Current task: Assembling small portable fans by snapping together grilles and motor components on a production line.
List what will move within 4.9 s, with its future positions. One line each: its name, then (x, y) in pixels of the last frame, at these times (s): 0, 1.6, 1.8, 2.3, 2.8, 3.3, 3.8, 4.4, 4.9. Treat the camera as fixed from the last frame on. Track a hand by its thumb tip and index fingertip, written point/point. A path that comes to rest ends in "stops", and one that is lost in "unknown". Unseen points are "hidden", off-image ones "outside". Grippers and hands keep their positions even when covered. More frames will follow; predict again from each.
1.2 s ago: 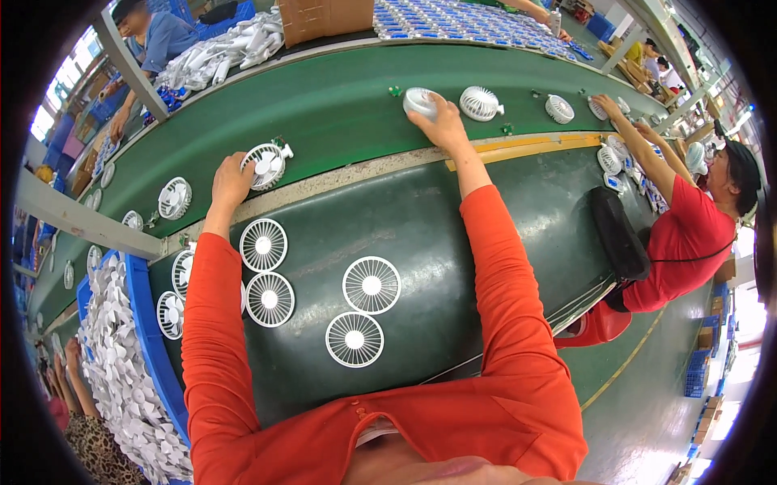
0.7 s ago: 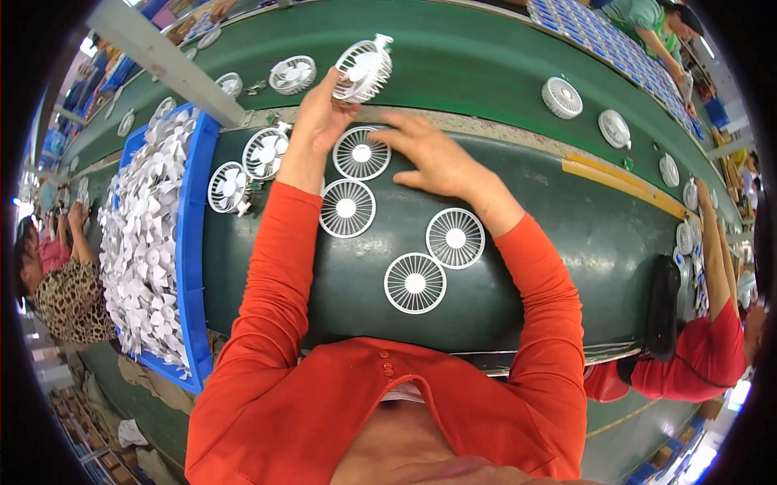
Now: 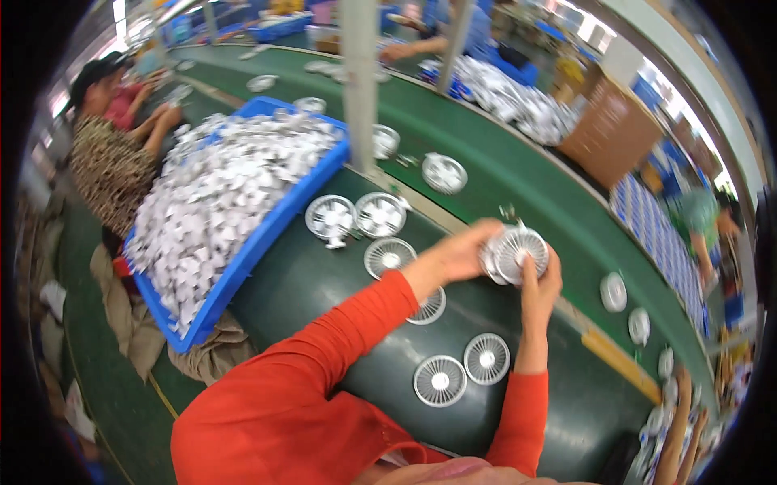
white fan motor housing: (507, 255) (609, 293) stops
white fan motor housing: (444, 173) (444, 173) (444, 173) (517, 233) (559, 299) (589, 310) (559, 262) (618, 319) (618, 319)
white fan motor housing: (381, 142) (381, 142) (381, 142) (381, 142) (381, 142) (381, 142) (381, 142) (476, 203) (489, 247)
white round fan grille: (487, 359) (487, 359) (485, 353) (536, 283) (493, 264) (502, 263) hidden hidden hidden
white round fan grille: (424, 301) (424, 301) (424, 301) (424, 301) (424, 301) (424, 301) (424, 301) (413, 297) (498, 250)
left hand: (490, 221)/(506, 224) (462, 186)/(454, 179) (466, 189)/(465, 182) (489, 204)/(484, 197) (487, 220)/(504, 232) (502, 248)/(505, 237) (514, 242)/(522, 217) (477, 188)/(477, 180) (474, 205)/(487, 216)
right hand: (523, 256)/(532, 241) (462, 381)/(468, 341) (468, 374)/(474, 334) (546, 274)/(537, 256) (487, 264)/(510, 240) (511, 250)/(498, 226) (545, 242)/(553, 239) (407, 325)/(408, 291) (496, 247)/(509, 235)

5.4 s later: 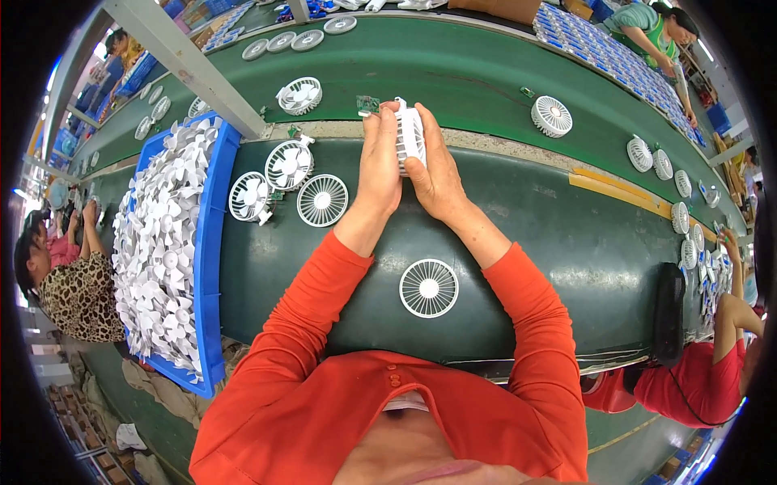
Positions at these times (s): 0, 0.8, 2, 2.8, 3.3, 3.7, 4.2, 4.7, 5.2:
white fan motor housing: (406, 136) (565, 118) stops
white fan motor housing: (289, 165) (291, 161) (321, 156) (489, 100) (514, 103) stops
white fan motor housing: (300, 95) (300, 95) (300, 95) (385, 89) (419, 92) (430, 93) (372, 100) (367, 112) (376, 108)
white round fan grille: (322, 200) (322, 200) (369, 140) hidden hidden hidden hidden hidden hidden
white round fan grille: (340, 24) (340, 24) (340, 24) (340, 24) (340, 24) (340, 24) (340, 24) (406, 18) (329, 85)
left hand: (382, 113)/(396, 108) (285, 152)/(282, 144) (347, 126)/(357, 115) (419, 96)/(407, 82) (396, 98)/(392, 79) (405, 95)/(396, 92) (376, 117)/(363, 103) (335, 113)/(360, 100) (356, 99)/(384, 94)
right hand: (404, 163)/(420, 107) (358, 209)/(339, 171) (369, 166)/(377, 106) (502, 91)/(523, 77) (479, 103)/(478, 93) (478, 108)/(478, 101) (476, 112)/(477, 104) (456, 49)/(457, 37) (468, 68)/(475, 77)

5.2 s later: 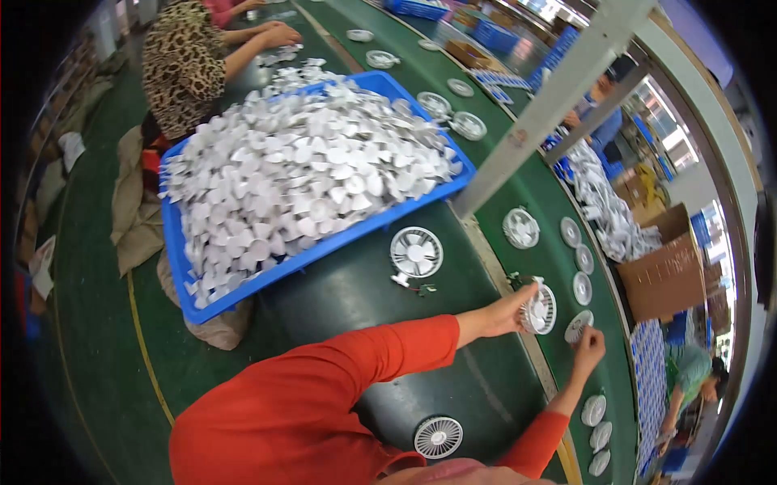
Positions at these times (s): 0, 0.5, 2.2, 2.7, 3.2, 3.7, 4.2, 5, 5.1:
white fan motor housing: (537, 308) (533, 312) (603, 411) stops
white fan motor housing: (521, 228) (521, 228) (521, 228) (555, 294) (555, 290) (552, 279) (534, 280) (526, 331) (532, 340)
white round fan grille: (579, 326) (549, 347) hidden hidden hidden hidden hidden hidden hidden
white round fan grille: (582, 289) (582, 289) (607, 318) (611, 293) (587, 285) (511, 351) (498, 351) (535, 341) (541, 348)
white round fan grille: (584, 258) (584, 258) (584, 258) (614, 292) (594, 287) (525, 361) (508, 373) stops
white round fan grille: (571, 232) (571, 232) (571, 232) (571, 232) (592, 288) (516, 357) (497, 352) stops
left hand: (531, 283)/(543, 298) (538, 284)/(546, 305) (530, 276)/(532, 268) (536, 281)/(537, 276) (541, 270)/(538, 266) (538, 263)/(539, 261) (523, 263)/(530, 265) (544, 301)/(553, 321) (548, 308)/(554, 332)
right hand: (585, 326)/(581, 334) (552, 316)/(566, 299) (600, 312)/(613, 312) (600, 290)/(611, 289) (577, 290)/(593, 280) (491, 371)/(516, 340) (479, 366)/(501, 339) (550, 335)/(561, 324) (553, 338)/(561, 327)

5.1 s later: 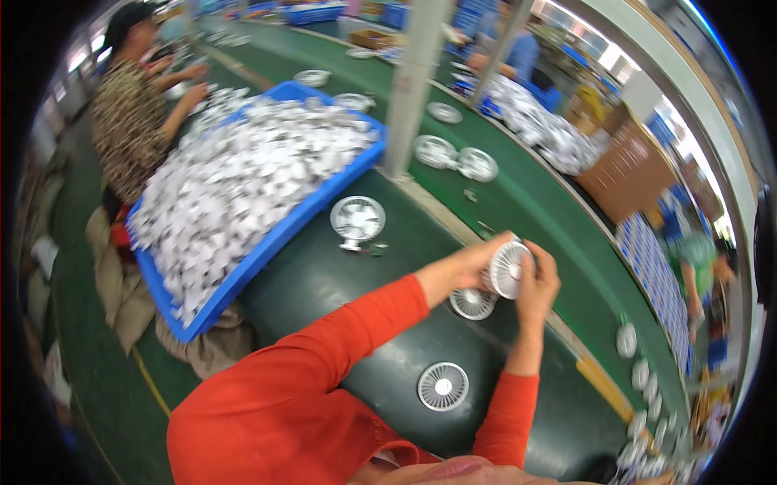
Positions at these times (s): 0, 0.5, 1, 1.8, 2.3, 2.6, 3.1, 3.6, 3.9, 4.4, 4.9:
white fan motor housing: (506, 268) (507, 259) (512, 244) (564, 275) stops
white fan motor housing: (477, 165) (477, 165) (477, 165) (517, 200) (512, 194) (521, 252) (527, 256) (538, 249) (569, 266) (612, 310) (612, 310)
white fan motor housing: (435, 152) (435, 152) (435, 152) (435, 152) (435, 152) (435, 152) (435, 152) (435, 152) (435, 152) (505, 219) (532, 259)
white round fan grille: (512, 269) (510, 259) (519, 242) hidden hidden hidden hidden hidden hidden hidden hidden
white round fan grille: (472, 299) (472, 299) (472, 299) (476, 285) (534, 270) (552, 267) (522, 256) (538, 251) hidden hidden hidden
white round fan grille: (472, 301) (472, 301) (472, 301) (472, 301) (472, 301) (472, 301) (472, 301) (472, 301) (472, 301) (471, 270) (510, 257)
left hand: (506, 230)/(522, 251) (507, 225)/(523, 245) (513, 244)/(511, 228) (506, 201)/(520, 201) (494, 174)/(490, 164) (506, 220)/(513, 231) (489, 206)/(506, 218) (498, 215)/(500, 215) (504, 209)/(511, 194) (471, 200)/(471, 189) (490, 218)/(503, 233)
right hand: (522, 256)/(525, 243) (512, 257)/(523, 235) (512, 250)/(517, 230) (441, 315)/(447, 271) (518, 263)/(527, 243) (536, 256)/(550, 240) (471, 256)/(520, 223) (500, 242)/(522, 222) (534, 264)/(561, 253) (461, 284)/(467, 263) (516, 259)/(531, 239)

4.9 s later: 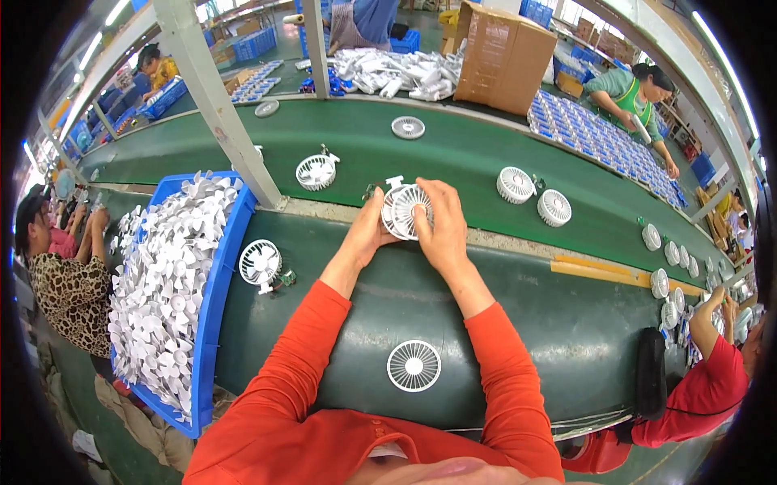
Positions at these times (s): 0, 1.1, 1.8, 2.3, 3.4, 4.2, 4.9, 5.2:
white fan motor housing: (401, 211) (432, 209) (540, 206) stops
white fan motor housing: (316, 172) (316, 172) (390, 194) (390, 193) (389, 190) (474, 192) stops
white fan motor housing: hidden (295, 164) (295, 164) (295, 164) (295, 164) (353, 177) (312, 163) (319, 162)
white round fan grille: (408, 127) (408, 127) (450, 140) (415, 181) (399, 188) hidden hidden hidden
white round fan grille: (267, 108) (267, 108) (267, 108) (267, 108) (267, 108) (267, 108) (327, 124) (331, 147)
left hand: (374, 188)/(401, 192) (376, 193)/(379, 178) (372, 189)/(364, 183) (378, 179)/(385, 176) (391, 188)/(389, 182) (339, 172)/(333, 166) (320, 165)/(319, 159) (325, 165)/(322, 154)
right hand: (418, 211)/(420, 183) (405, 203)/(421, 178) (440, 152)/(451, 144) (430, 178)/(439, 164) (406, 196)/(402, 181) (412, 183)/(411, 168) (356, 136)/(367, 128) (400, 141)/(403, 149)

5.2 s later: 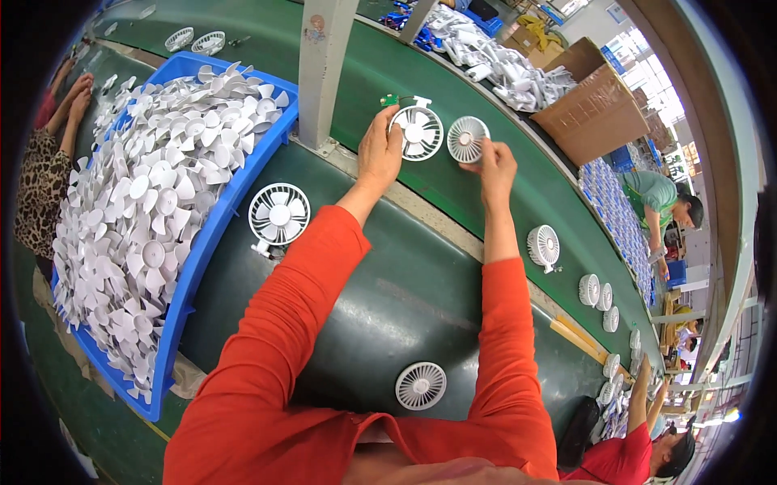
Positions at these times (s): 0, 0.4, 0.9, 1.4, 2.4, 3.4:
white fan motor housing: (415, 132) (472, 227) (491, 289) (510, 289) (583, 377) (583, 377)
white fan motor housing: (279, 213) (279, 213) (279, 213) (279, 213) (415, 216) (464, 260)
white round fan grille: (420, 386) (420, 386) (420, 386) (420, 386) (451, 326) (474, 246)
white round fan grille: (467, 139) (496, 243) (475, 255) (487, 243) hidden hidden
left hand: (395, 126)/(394, 110) (437, 176)/(431, 172) (429, 170)/(458, 185) (446, 205)/(441, 177) (395, 188)/(390, 171) (461, 225)/(463, 225)
right hand: (480, 140)/(477, 149) (473, 205)/(483, 187) (425, 241)/(464, 182) (460, 213)/(447, 181) (442, 339)/(447, 300) (484, 261)/(473, 215)

